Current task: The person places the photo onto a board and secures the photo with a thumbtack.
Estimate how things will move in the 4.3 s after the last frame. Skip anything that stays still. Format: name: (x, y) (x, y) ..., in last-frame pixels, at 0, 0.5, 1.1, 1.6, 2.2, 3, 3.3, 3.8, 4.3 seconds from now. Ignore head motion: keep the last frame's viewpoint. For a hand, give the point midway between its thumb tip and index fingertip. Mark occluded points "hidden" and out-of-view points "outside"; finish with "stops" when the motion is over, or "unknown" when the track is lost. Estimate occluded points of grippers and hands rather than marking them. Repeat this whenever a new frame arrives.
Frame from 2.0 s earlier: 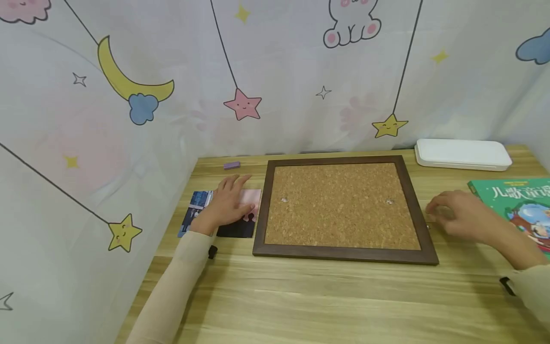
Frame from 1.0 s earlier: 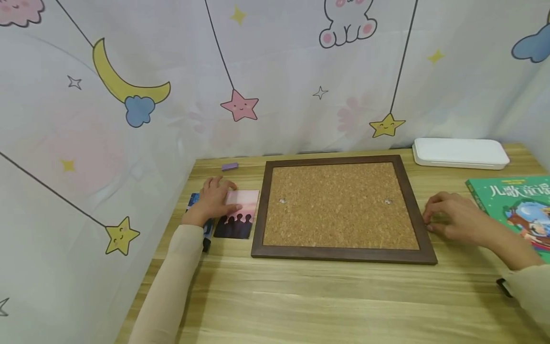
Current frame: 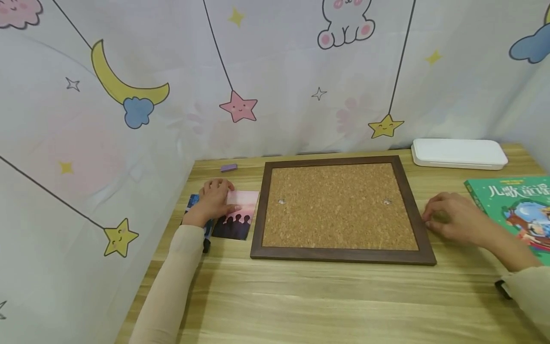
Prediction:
metal thumbtack: (425, 224) (429, 219) (427, 217) (427, 216) (426, 217) (424, 218) (423, 217) (422, 216) (417, 202)
left hand: (233, 198) (233, 198) (231, 198) (231, 197) (232, 195) (231, 192) (240, 195) (237, 194) (233, 183)
right hand: (418, 223) (421, 217) (419, 215) (419, 216) (419, 216) (417, 218) (416, 217) (415, 215) (412, 202)

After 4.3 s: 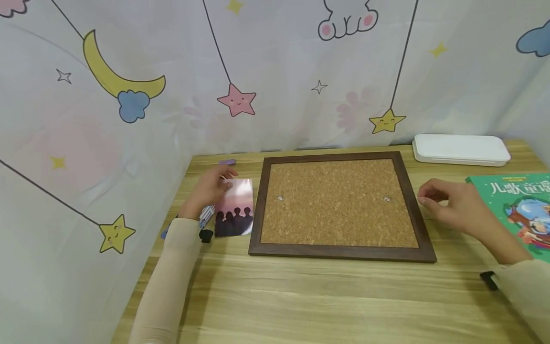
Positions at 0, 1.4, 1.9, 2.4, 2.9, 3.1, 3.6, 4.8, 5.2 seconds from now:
pink sunset photo: (235, 207) (311, 184) (339, 193) (348, 193) (353, 195) (353, 196) (353, 196) (359, 196) (354, 196)
metal thumbtack: (418, 199) (392, 173) (382, 171) (376, 168) (370, 168) (370, 167) (366, 169) (355, 176) (353, 177)
left hand: (231, 179) (298, 153) (328, 163) (337, 164) (341, 168) stops
right hand: (413, 199) (386, 173) (375, 171) (369, 167) (364, 167) (363, 167) (360, 168) (350, 176) (349, 178)

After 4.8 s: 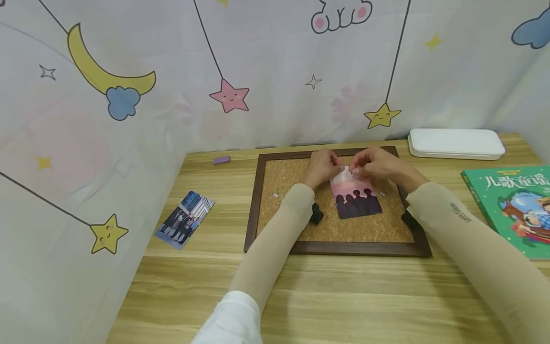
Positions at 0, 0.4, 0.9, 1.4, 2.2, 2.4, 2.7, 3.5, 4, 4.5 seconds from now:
left hand: (335, 167) (336, 168) (335, 168) (336, 168) (336, 168) (336, 168) (336, 168) (336, 168) (326, 166) (271, 162)

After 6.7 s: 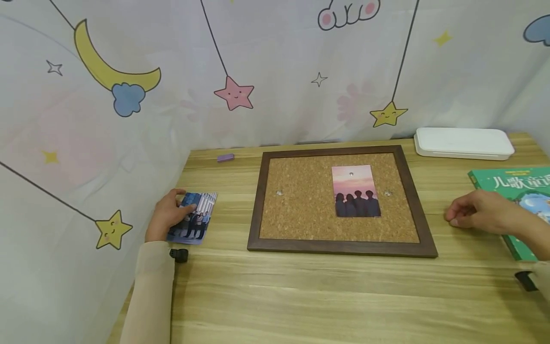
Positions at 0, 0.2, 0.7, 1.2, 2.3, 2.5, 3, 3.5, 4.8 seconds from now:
blue group photo: (192, 218) (192, 217) (202, 213) (215, 197) (276, 190) (287, 188) (303, 189) (308, 189) (308, 190)
metal thumbtack: (450, 222) (450, 221) (450, 209) (436, 189) (392, 167) (380, 166) (356, 167) (347, 165) (340, 164)
left hand: (187, 198) (185, 198) (190, 189) (200, 172) (255, 166) (267, 165) (284, 166) (290, 168) (290, 170)
right hand: (441, 220) (441, 219) (441, 207) (428, 188) (385, 167) (374, 166) (349, 167) (341, 166) (333, 163)

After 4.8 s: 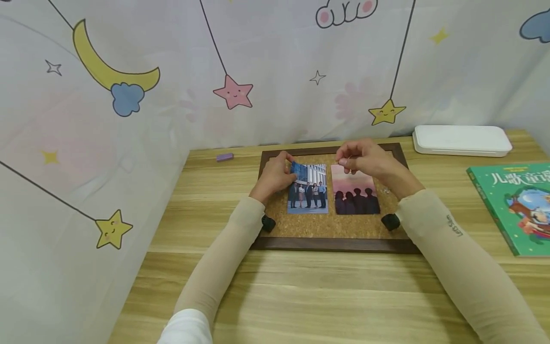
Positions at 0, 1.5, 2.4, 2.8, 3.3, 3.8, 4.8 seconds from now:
metal thumbtack: (339, 161) (315, 164) (307, 170) stops
right hand: (333, 161) (309, 165) (303, 171) stops

